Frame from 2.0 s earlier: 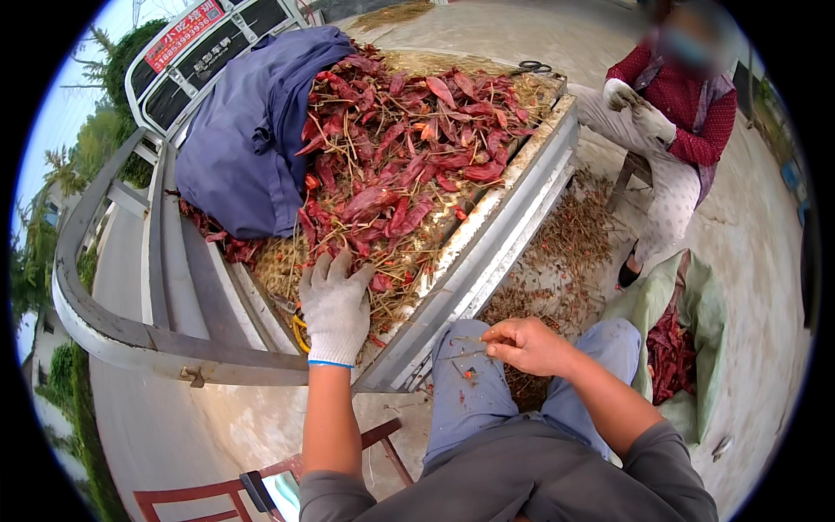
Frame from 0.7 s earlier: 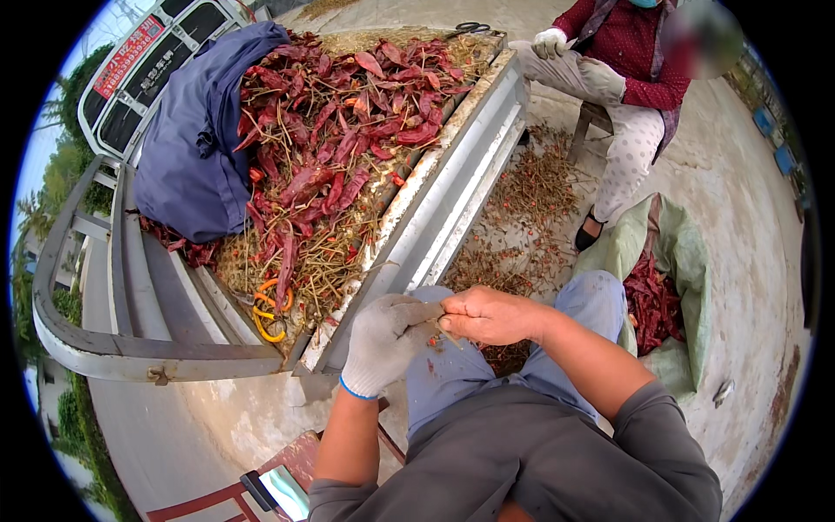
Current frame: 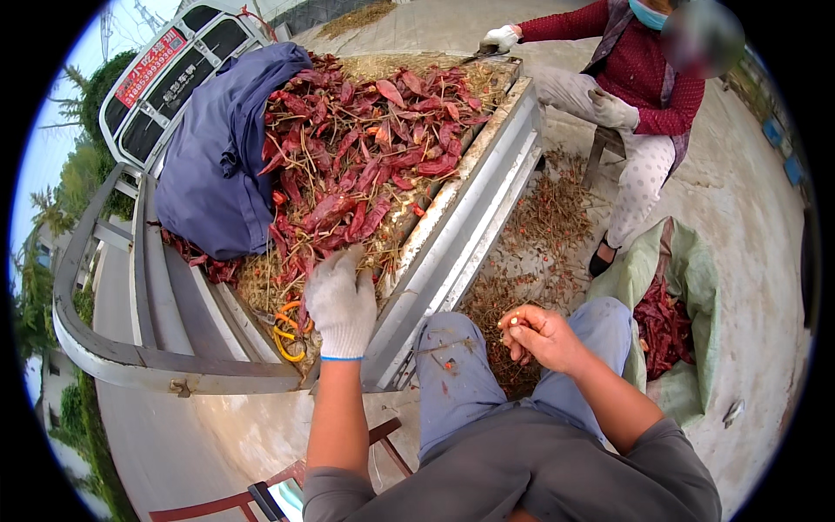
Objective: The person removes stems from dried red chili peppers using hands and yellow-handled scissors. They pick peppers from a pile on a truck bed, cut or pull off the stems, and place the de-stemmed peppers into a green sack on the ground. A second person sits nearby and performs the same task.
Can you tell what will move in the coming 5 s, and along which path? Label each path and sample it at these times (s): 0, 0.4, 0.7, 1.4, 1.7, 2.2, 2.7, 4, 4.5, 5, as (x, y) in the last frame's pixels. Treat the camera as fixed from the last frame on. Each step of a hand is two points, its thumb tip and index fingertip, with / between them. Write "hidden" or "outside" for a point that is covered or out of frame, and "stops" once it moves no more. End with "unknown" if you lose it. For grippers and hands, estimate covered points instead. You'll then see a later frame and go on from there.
small dried chili pepper with pale end: (514, 322) (517, 329) (495, 318) (509, 316) (520, 325) (519, 325) hidden hidden hidden hidden
plump dried red chili pepper: (356, 222) (335, 214) (347, 250) (493, 306) (506, 315) (506, 319) (495, 297) hidden hidden hidden
dried red chili pepper: hidden hidden hidden (374, 212) (374, 212) (361, 206) (370, 260) (485, 341) (496, 357) hidden
left hand: (364, 270)/(358, 251) (317, 234)/(312, 226) (333, 286)/(326, 271) (369, 237)/(356, 231) (361, 226)/(347, 226) (349, 219)/(338, 217) (351, 248)/(357, 247) (464, 349)/(459, 342) (473, 338)/(469, 342) (342, 308)/(328, 291)
right hand: (510, 332)/(497, 328) (508, 338)/(501, 333) (469, 329)/(466, 320) (486, 322)/(483, 324) (498, 330)/(496, 331) (492, 335)/(498, 331) (478, 304)/(477, 306) (480, 358)/(496, 345) (480, 345)/(481, 354) (666, 300)/(668, 292)

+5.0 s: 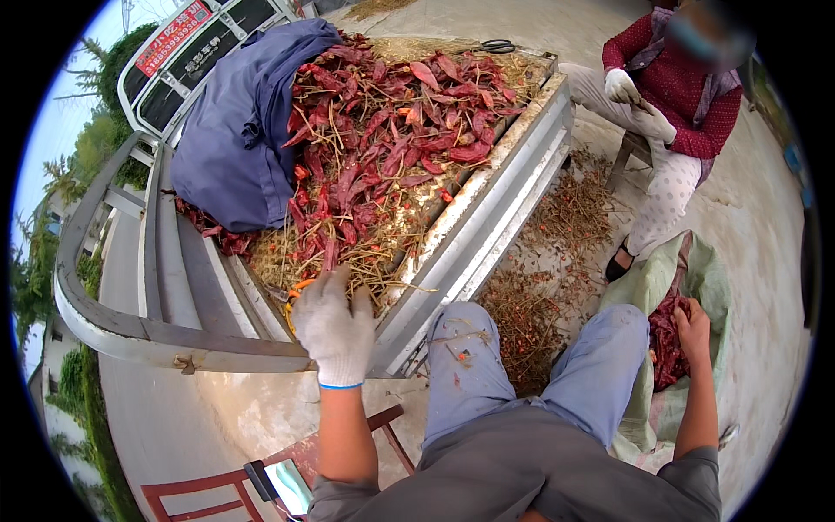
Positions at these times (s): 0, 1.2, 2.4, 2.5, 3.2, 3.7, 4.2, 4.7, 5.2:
long dried red chili pepper: (330, 253) (457, 321) (545, 325) (546, 325) hidden hidden hidden hidden hidden
glossy dried red chili pepper: hidden hidden (297, 209) (295, 208) (441, 310) (494, 337) (496, 327) (637, 310) hidden
left hand: (355, 292)/(343, 273) (437, 325)/(434, 311) (325, 235)/(334, 222) (322, 235)/(329, 223) (400, 305)/(405, 289) (457, 343)/(463, 327) (468, 335)/(460, 335) (446, 361)/(449, 348) (326, 262)/(322, 240)
right hand: (677, 311)/(680, 303) (452, 330)/(453, 323) (536, 331)/(538, 339) (535, 332)/(539, 339) (453, 327)/(461, 309) (490, 351)/(498, 340) (479, 337)/(482, 339) (634, 287)/(636, 280) (678, 316)/(686, 301)

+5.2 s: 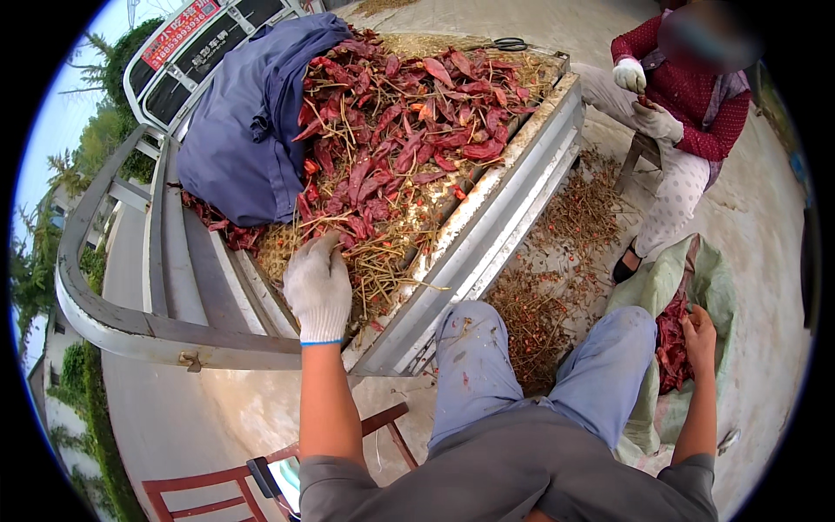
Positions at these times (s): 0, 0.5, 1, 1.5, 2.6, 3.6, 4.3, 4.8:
dried red chili pepper: hidden (340, 226) (324, 250) (457, 340) (497, 346) (537, 339) hidden hidden
dark red dried chili pepper: hidden hidden hidden hidden (351, 239) (351, 239) (489, 341) (507, 330)
left hand: (340, 256)/(337, 234) (334, 246)/(330, 237) (328, 280)/(323, 268) (415, 335)/(404, 305) (473, 331)/(474, 337) (328, 267)/(324, 257) (461, 352)/(456, 341) (475, 337)/(472, 324)
right hand: (686, 321)/(694, 307) (643, 305)/(639, 297) (452, 316)/(447, 304) (430, 319)/(437, 315) (485, 330)/(483, 350) (522, 350)/(520, 340) (486, 354)/(493, 342) (494, 336)/(486, 343)

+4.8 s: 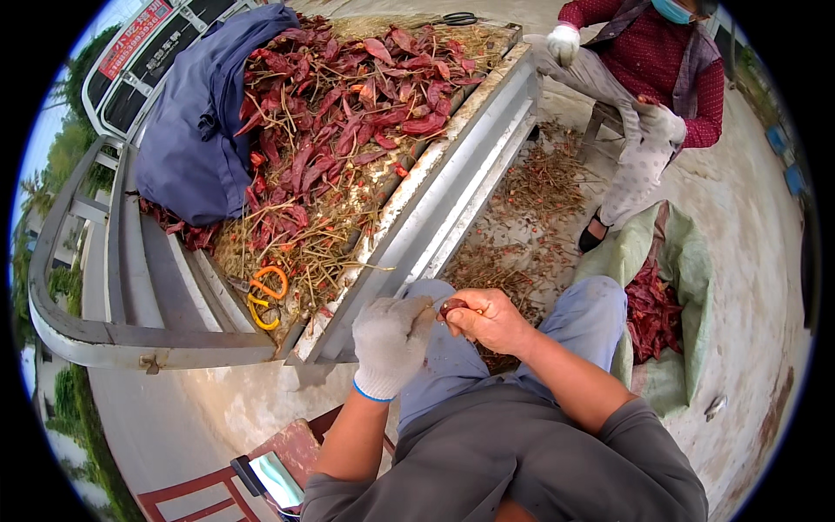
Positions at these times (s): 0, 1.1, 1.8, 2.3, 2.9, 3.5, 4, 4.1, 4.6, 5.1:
dark red dried chili pepper: (453, 308) (475, 319) (462, 313) (456, 319) (461, 332) (465, 334) (468, 334) (468, 334) (460, 332) (470, 335)
left hand: (427, 316)/(422, 303) (469, 333)/(474, 308) (473, 322)/(469, 298) (461, 330)/(454, 297) (460, 336)/(465, 303) (463, 339)/(470, 310) (457, 341)/(465, 315) (455, 342)/(463, 318) (447, 340)/(455, 322) (452, 343)/(462, 324)
right hand: (446, 315)/(439, 322) (473, 333)/(467, 334) (475, 330)/(471, 317) (467, 329)/(467, 325) (472, 335)/(469, 327) (480, 334)/(484, 333) (479, 335)/(480, 331) (476, 330)/(475, 327) (474, 335)/(474, 331) (477, 338)/(479, 336)

